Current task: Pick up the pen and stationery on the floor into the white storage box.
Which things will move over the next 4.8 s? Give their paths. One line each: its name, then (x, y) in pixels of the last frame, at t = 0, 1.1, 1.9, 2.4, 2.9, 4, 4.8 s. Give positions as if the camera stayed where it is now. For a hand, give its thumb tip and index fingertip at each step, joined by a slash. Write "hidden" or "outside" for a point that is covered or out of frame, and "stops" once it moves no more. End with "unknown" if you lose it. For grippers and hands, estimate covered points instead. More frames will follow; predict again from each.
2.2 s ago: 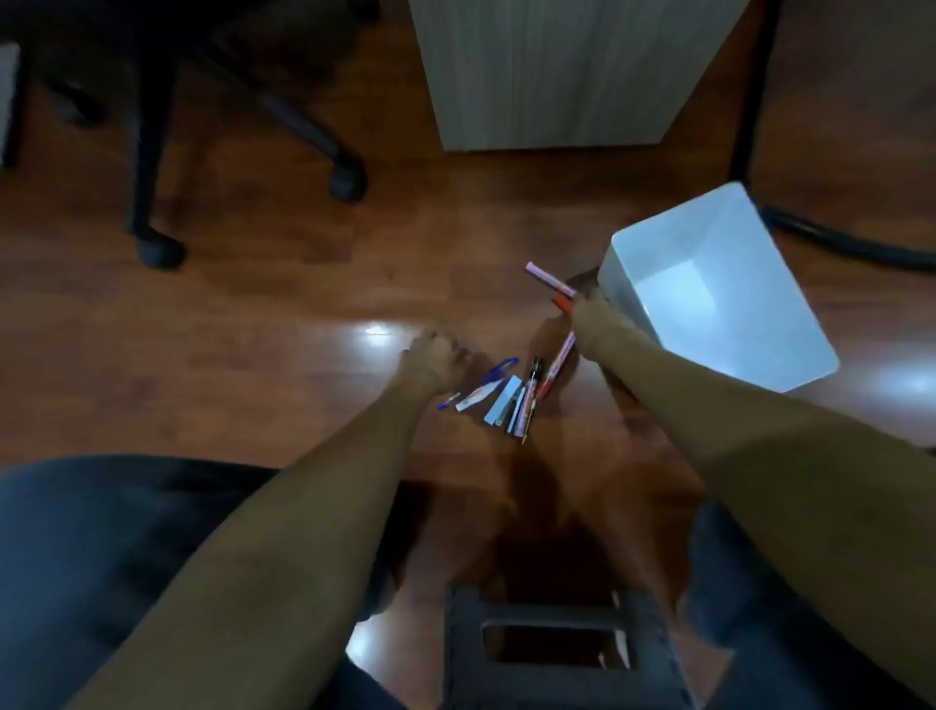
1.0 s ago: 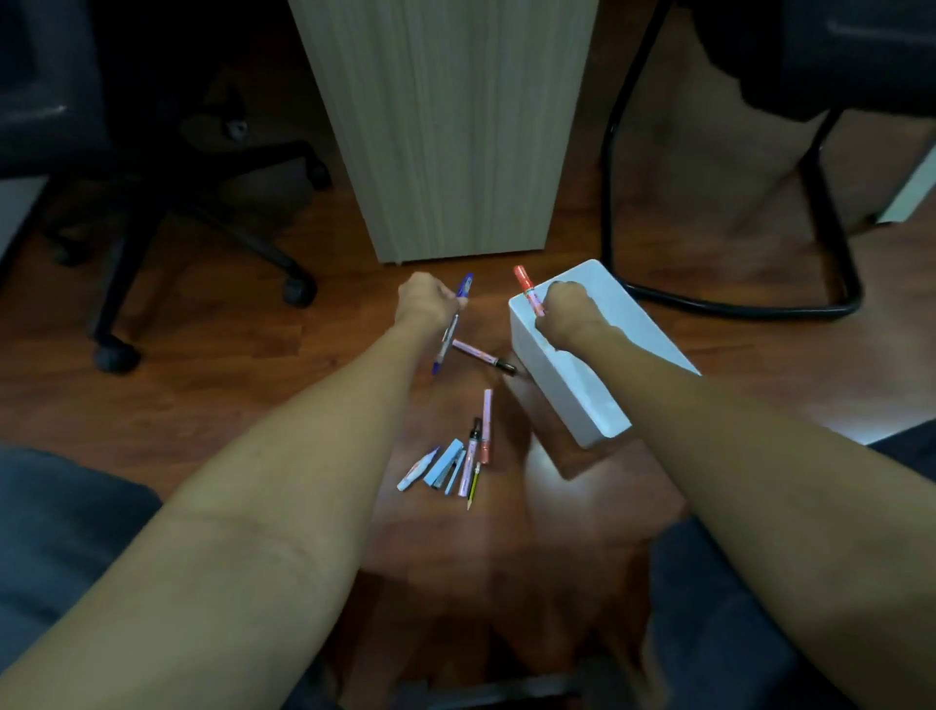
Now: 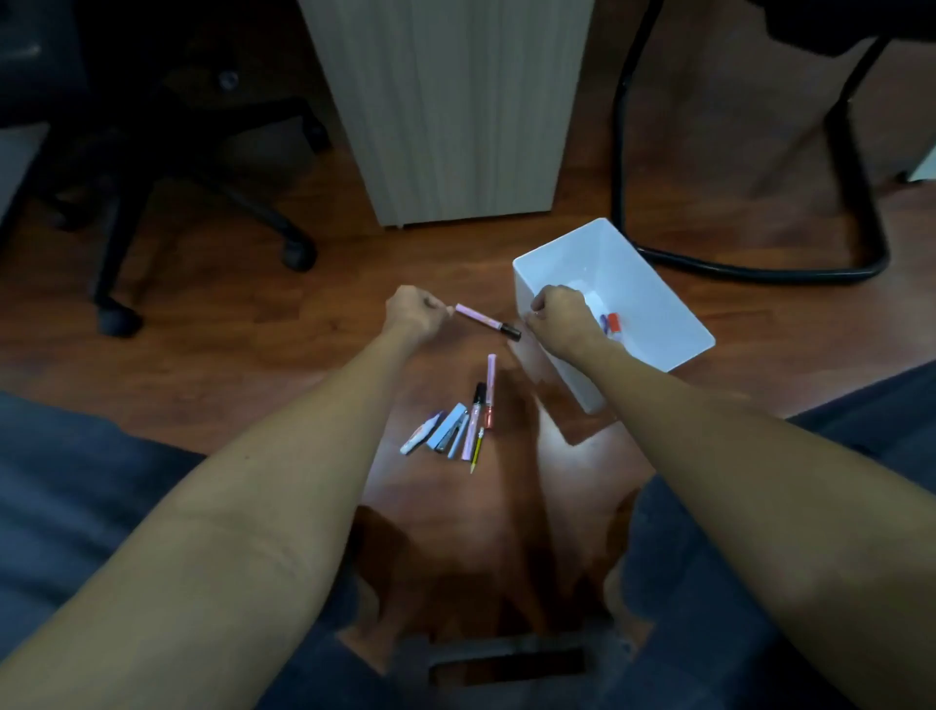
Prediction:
red-capped marker: (490, 391) (498, 399) (545, 315) (619, 352) stops
white correction pen with blue cap: (421, 433) (429, 426) (478, 302) (578, 309) hidden hidden hidden
light blue stapler: (449, 429) (449, 429) (449, 429) (449, 429) (449, 429) (455, 434) (445, 346)
black-capped marker: (472, 422) (472, 422) (472, 422) (472, 422) (472, 422) (480, 423) (507, 350)
left hand: (453, 308)/(447, 317) (420, 435)/(417, 437) (483, 309)/(475, 319) (581, 289)/(562, 306) (462, 320)/(452, 332) (449, 437)/(443, 431) (438, 351)/(434, 349)
right hand: (529, 310)/(541, 308) (481, 398)/(497, 403) (537, 323)/(555, 342) (644, 313)/(651, 324) (536, 327)/(544, 333) (464, 402)/(487, 409) (490, 328)/(512, 338)

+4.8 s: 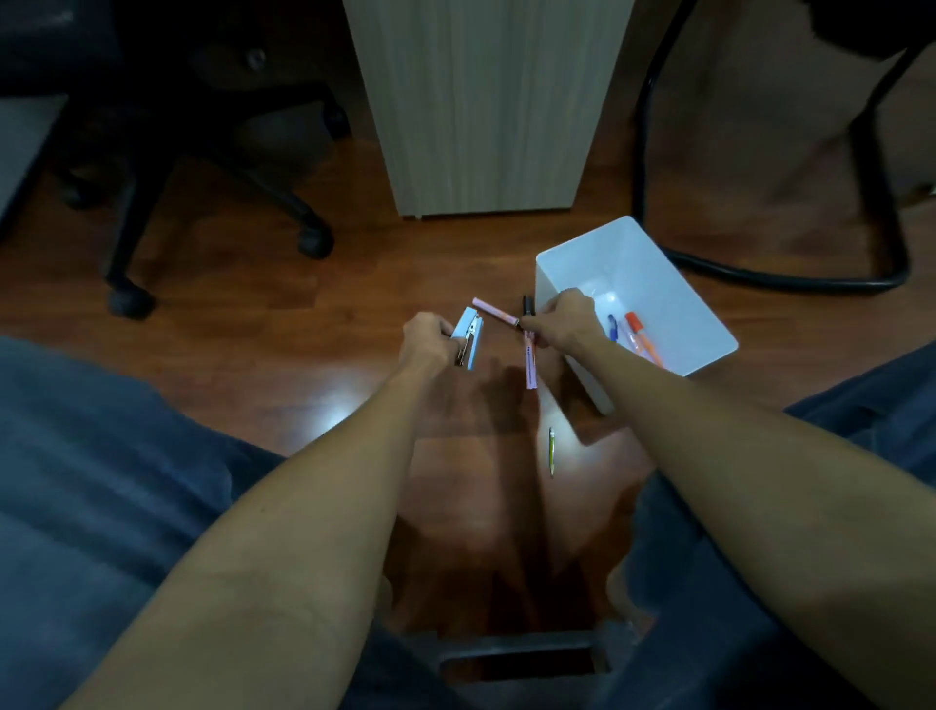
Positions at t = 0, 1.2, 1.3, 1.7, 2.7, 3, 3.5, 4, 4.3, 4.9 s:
light blue stapler: (467, 337) (612, 285) stops
black-capped marker: (529, 344) hidden hidden (623, 356) stops
black-capped marker: (500, 315) (500, 315) (500, 315) (500, 315) (500, 339) (492, 371) (466, 360) (536, 263) (574, 274) (500, 353)
yellow and black pencil: (551, 451) (551, 451) (551, 451) (551, 451) (634, 423) (637, 435) (571, 415) (651, 309) (702, 304) (556, 353)
left hand: (462, 342)/(457, 339) (530, 277)/(529, 281) (514, 280)/(507, 283) (495, 329)/(487, 329) (491, 324)/(485, 317) (485, 367)/(483, 363) (472, 374)/(469, 372) (547, 279)/(541, 279) (605, 269)/(586, 275) (568, 249)/(557, 262)
right hand: (516, 320)/(537, 332) (621, 300)/(625, 316) (601, 311)/(606, 327) (576, 404)/(583, 417) (622, 436)/(633, 438) (622, 450)/(647, 455) (558, 408)/(557, 425) (624, 298)/(619, 311) (675, 293)/(674, 310) (707, 356)/(721, 357)

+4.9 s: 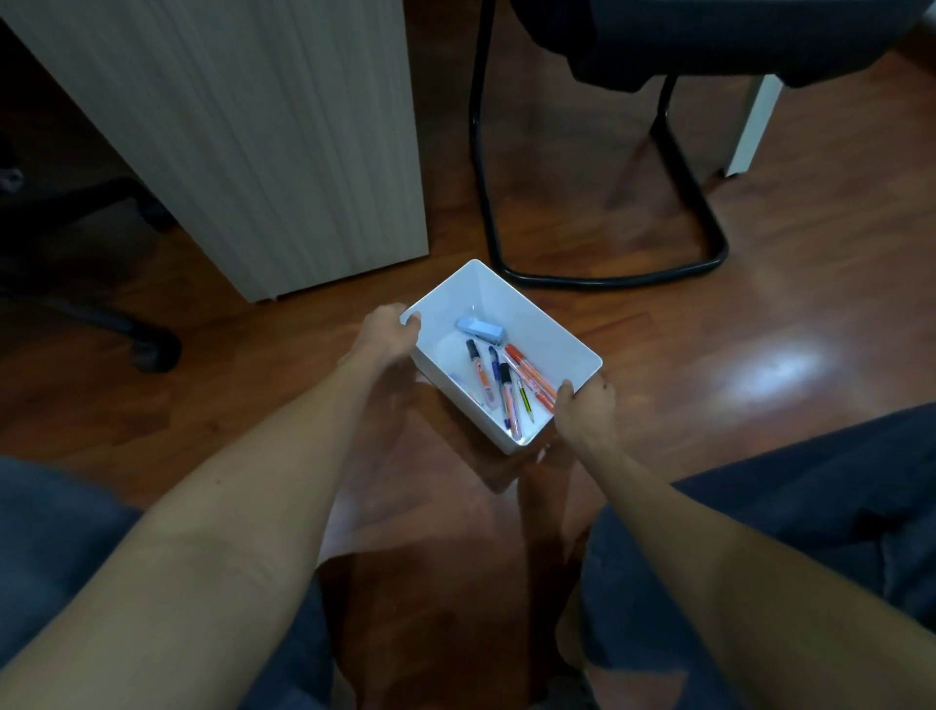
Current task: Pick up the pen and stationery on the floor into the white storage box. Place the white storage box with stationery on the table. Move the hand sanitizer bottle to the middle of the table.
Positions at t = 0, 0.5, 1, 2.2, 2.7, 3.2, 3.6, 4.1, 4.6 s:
white storage box: (497, 356) (424, 384) (391, 384) outside hidden hidden hidden outside outside
left hand: (416, 313)/(413, 325) (307, 363)/(314, 397) (285, 368)/(308, 373) unknown
right hand: (573, 384)/(587, 378) (502, 338)/(489, 350) (455, 338)/(445, 326) outside unknown

